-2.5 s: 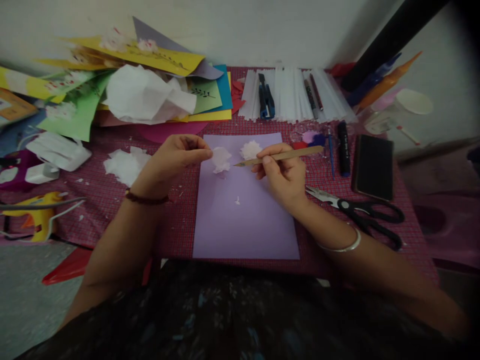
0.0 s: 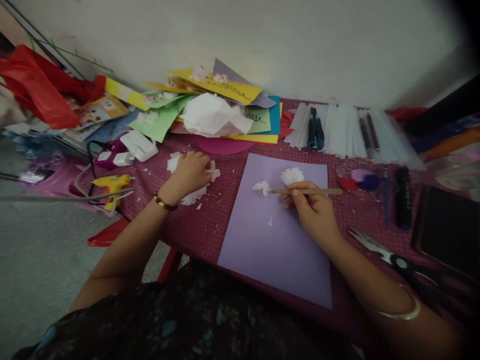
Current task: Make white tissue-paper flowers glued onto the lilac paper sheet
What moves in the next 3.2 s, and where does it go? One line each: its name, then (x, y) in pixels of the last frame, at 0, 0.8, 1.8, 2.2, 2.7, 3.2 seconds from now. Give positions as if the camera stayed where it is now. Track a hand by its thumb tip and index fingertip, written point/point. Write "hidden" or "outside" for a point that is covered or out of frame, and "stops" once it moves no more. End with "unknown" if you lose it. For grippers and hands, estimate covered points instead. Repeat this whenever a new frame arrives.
wooden tweezers: (304, 191) (305, 192) (284, 209) (312, 196) (305, 194) (298, 196)
small white tissue piece: hidden (214, 181) (262, 206) (257, 174) (264, 187) (265, 186)
left hand: (208, 173)/(210, 171) (220, 184)/(215, 179) (256, 211)/(252, 203) (256, 170)/(250, 173) (259, 186)/(256, 189) (259, 184)/(258, 189)
right hand: (290, 189)/(287, 190) (290, 190)/(286, 191) (268, 210)/(272, 209) (299, 189)/(286, 192) (291, 188)/(280, 189) (282, 192)/(273, 193)

